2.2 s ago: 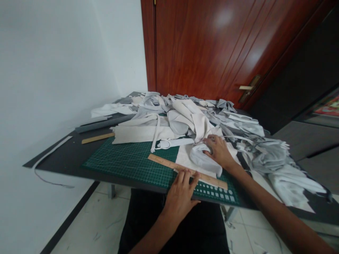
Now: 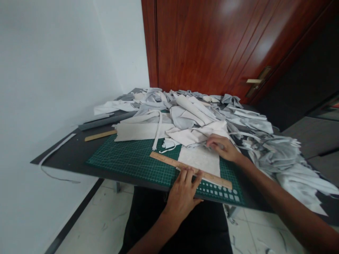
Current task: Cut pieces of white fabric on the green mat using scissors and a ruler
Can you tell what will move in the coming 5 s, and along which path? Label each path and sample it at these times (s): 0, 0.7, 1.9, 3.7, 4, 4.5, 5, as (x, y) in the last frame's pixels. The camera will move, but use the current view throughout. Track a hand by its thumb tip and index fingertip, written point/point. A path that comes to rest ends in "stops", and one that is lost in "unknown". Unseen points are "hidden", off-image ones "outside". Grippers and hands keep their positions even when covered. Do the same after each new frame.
black scissors: hidden hidden (260, 144) (243, 174) (218, 165) (208, 163) hidden
right hand: (210, 146)/(205, 148) (217, 138)/(215, 135) (279, 146)/(277, 148) (256, 180)/(254, 176) (229, 171)/(230, 168) (219, 167)/(219, 162) unknown

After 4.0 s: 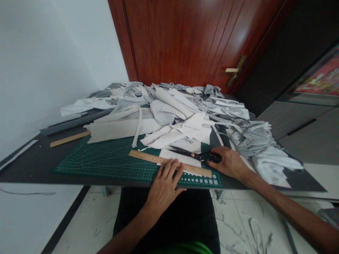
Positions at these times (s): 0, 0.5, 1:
black scissors: (200, 156) (191, 155) hidden
right hand: (209, 160)/(211, 157) (201, 158)/(201, 153) unknown

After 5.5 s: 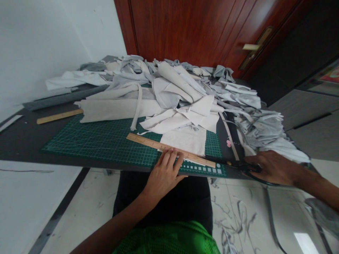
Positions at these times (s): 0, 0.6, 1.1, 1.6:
right hand: (247, 168)/(250, 171) (241, 166)/(243, 167) (240, 165)/(243, 167) (242, 164)/(244, 164)

